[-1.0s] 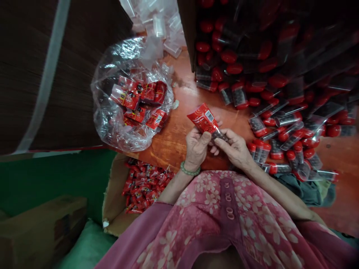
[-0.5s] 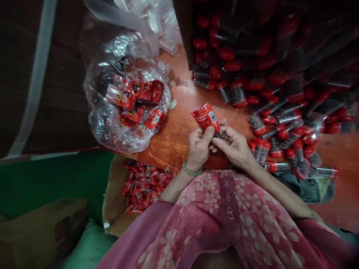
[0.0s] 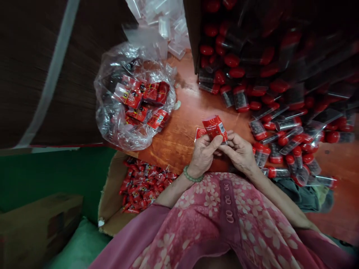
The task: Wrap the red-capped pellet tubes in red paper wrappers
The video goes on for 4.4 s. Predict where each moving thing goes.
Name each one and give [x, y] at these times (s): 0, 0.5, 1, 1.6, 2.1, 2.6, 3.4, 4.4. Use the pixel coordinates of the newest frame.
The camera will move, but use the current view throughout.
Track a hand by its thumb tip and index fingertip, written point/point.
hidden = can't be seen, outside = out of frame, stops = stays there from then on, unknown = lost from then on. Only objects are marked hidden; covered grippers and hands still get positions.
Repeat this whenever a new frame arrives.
red-capped pellet tube: [220, 136] [214, 145] hidden hidden hidden hidden hidden hidden
red printed wrapper: [215, 129] [213, 143] hidden hidden hidden hidden hidden hidden
red-capped pellet tube: hidden hidden [231, 175] [231, 175] [234, 173] [225, 173] [218, 161] [231, 166]
red printed wrapper: [200, 134] [200, 134] [200, 134] [211, 131] [207, 134] [207, 134] [206, 140] [206, 168]
left hand: [223, 136]/[228, 138] [220, 156]/[226, 152] [153, 183]/[147, 180] [209, 143]/[213, 135] [214, 143]/[211, 139] [212, 141]/[211, 138] [210, 143]/[207, 144] [210, 168]/[207, 167]
right hand: [218, 147]/[221, 144] [213, 161]/[218, 160] [213, 151]/[212, 145] [212, 142]/[207, 137] [233, 168]/[227, 160] [233, 170]/[226, 163] [223, 166]/[219, 158] [231, 171]/[223, 164]

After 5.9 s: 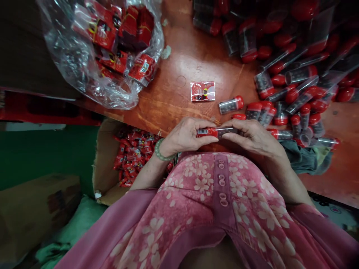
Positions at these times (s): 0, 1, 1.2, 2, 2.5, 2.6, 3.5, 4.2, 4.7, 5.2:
red-capped pellet tube: [223, 132] [214, 115] [207, 112] [205, 106] [139, 138] [127, 148] hidden hidden hidden hidden
red printed wrapper: [206, 132] [196, 96] [184, 97] [195, 101] [139, 138] [127, 148] hidden hidden hidden hidden
red-capped pellet tube: [231, 105] [231, 105] [231, 105] [231, 105] hidden hidden [233, 103] [257, 81] [254, 90] [238, 106]
red printed wrapper: [203, 91] [203, 91] [203, 91] [203, 91] [203, 91] [203, 91] [202, 87] [202, 87] [209, 95] [210, 109]
left hand: [217, 139]/[219, 128] [205, 109]/[207, 119] [196, 102]/[208, 107] [199, 102]/[207, 116] [148, 147]/[151, 141] [135, 152]/[131, 145] [205, 96]/[208, 97] [204, 92]/[204, 100] [214, 104]/[209, 106] [219, 112]/[212, 113]
right hand: [223, 135]/[218, 132] [212, 120]/[209, 117] [204, 120]/[202, 118] [202, 115]/[207, 117] [207, 108]/[207, 105] [210, 102]/[209, 96] [233, 102]/[231, 95] [245, 90]/[241, 83] [248, 94]/[251, 87] [234, 110]/[234, 105]

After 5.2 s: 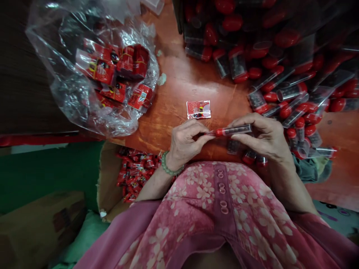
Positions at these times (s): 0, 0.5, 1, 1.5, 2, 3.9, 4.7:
red-capped pellet tube: [233, 130] [227, 132] [222, 131] [222, 130] [225, 128] hidden hidden
red printed wrapper: [208, 134] [206, 138] [206, 137] [207, 135] [216, 142] hidden hidden
red-capped pellet tube: [233, 146] [233, 146] [233, 146] [233, 146] hidden [231, 136] [231, 135]
left hand: [216, 136]/[210, 136] [218, 144]/[217, 138] [221, 141]/[218, 134] [222, 138]/[219, 142] [225, 128]/[220, 140] unknown
right hand: [230, 136]/[230, 131] [224, 139]/[222, 136] [220, 137]/[220, 129] [220, 132]/[218, 127] [212, 141]/[221, 113] [229, 143]/[230, 131] [234, 129]/[232, 115]

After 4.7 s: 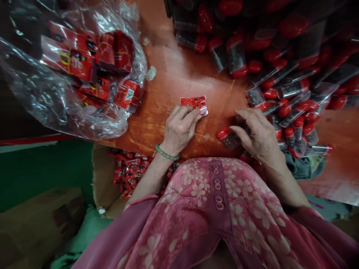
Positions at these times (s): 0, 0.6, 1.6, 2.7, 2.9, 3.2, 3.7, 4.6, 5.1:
red-capped pellet tube: [228, 138] [227, 136] [227, 140] [227, 136] [226, 136] [225, 139] [219, 137] [221, 116] [209, 116]
red printed wrapper: [194, 105] [199, 110] [210, 141] [201, 137] [202, 140] [205, 141] [201, 139] [194, 109] [189, 98]
left hand: [201, 117]/[201, 111] [202, 115]/[200, 118] [217, 144]/[214, 142] [213, 140]/[212, 138] [217, 144]/[216, 136] [217, 145]/[216, 140] [212, 144]/[210, 140] [190, 117]/[193, 101] [203, 108]/[209, 118]
right hand: [231, 130]/[230, 115] [224, 138]/[223, 134] [226, 143]/[216, 136] [219, 143]/[211, 137] [219, 144]/[211, 138] [219, 146]/[216, 142] [212, 146]/[211, 138] [218, 120]/[215, 113] [209, 123]/[207, 121]

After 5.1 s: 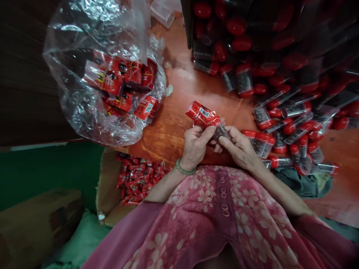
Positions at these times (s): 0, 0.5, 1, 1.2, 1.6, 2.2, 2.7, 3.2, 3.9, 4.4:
red-capped pellet tube: [219, 131] [218, 131] [217, 127] [214, 126] [213, 125] [206, 137] hidden hidden hidden hidden
red printed wrapper: [203, 115] [204, 117] [207, 116] [204, 116] [207, 121] [202, 134] hidden hidden hidden hidden
red-capped pellet tube: [248, 135] [248, 135] [248, 135] [248, 135] [248, 135] [248, 135] [248, 135] [248, 135] [244, 141] [245, 135]
left hand: [215, 124]/[219, 132] [215, 125]/[221, 129] [211, 122]/[220, 129] [209, 123]/[221, 125] [215, 125]/[217, 141] [208, 143]/[219, 143] [137, 181]/[127, 171] [202, 127]/[212, 117] [211, 124]/[209, 123] [214, 132]/[211, 132]
right hand: [220, 137]/[217, 135] [216, 139]/[213, 137] [213, 134]/[214, 132] [211, 134]/[213, 131] [212, 136]/[220, 130] [203, 158]/[214, 145] [211, 135]/[207, 124] [210, 126]/[207, 123] [238, 143]/[245, 132] [240, 138]/[243, 131]

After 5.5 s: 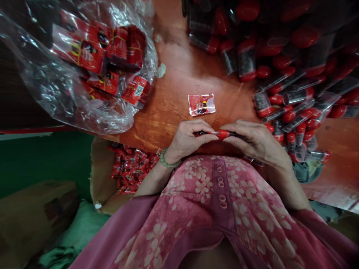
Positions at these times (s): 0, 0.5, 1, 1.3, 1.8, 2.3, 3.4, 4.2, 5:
red-capped pellet tube: [231, 134] [232, 136] [231, 134] [236, 137] [229, 141] [228, 142] [231, 130] [237, 134] [234, 121]
red printed wrapper: [206, 133] [211, 135] [216, 136] [216, 133] [213, 133] [210, 122] [218, 113] [221, 118] [222, 109]
left hand: [220, 138]/[217, 136] [223, 139]/[221, 139] [221, 133]/[219, 136] [212, 139]/[217, 129] [227, 135]/[222, 133] [225, 129]/[220, 128] [228, 124]/[226, 128] [239, 128]/[230, 129] [231, 119]/[223, 123]
right hand: [224, 140]/[216, 133] [224, 144]/[216, 140] [222, 137]/[218, 134] [229, 133]/[225, 129] [227, 135]/[224, 131] [225, 141]/[221, 124] [230, 132]/[226, 117] [229, 136]/[230, 121] [231, 127]/[232, 111]

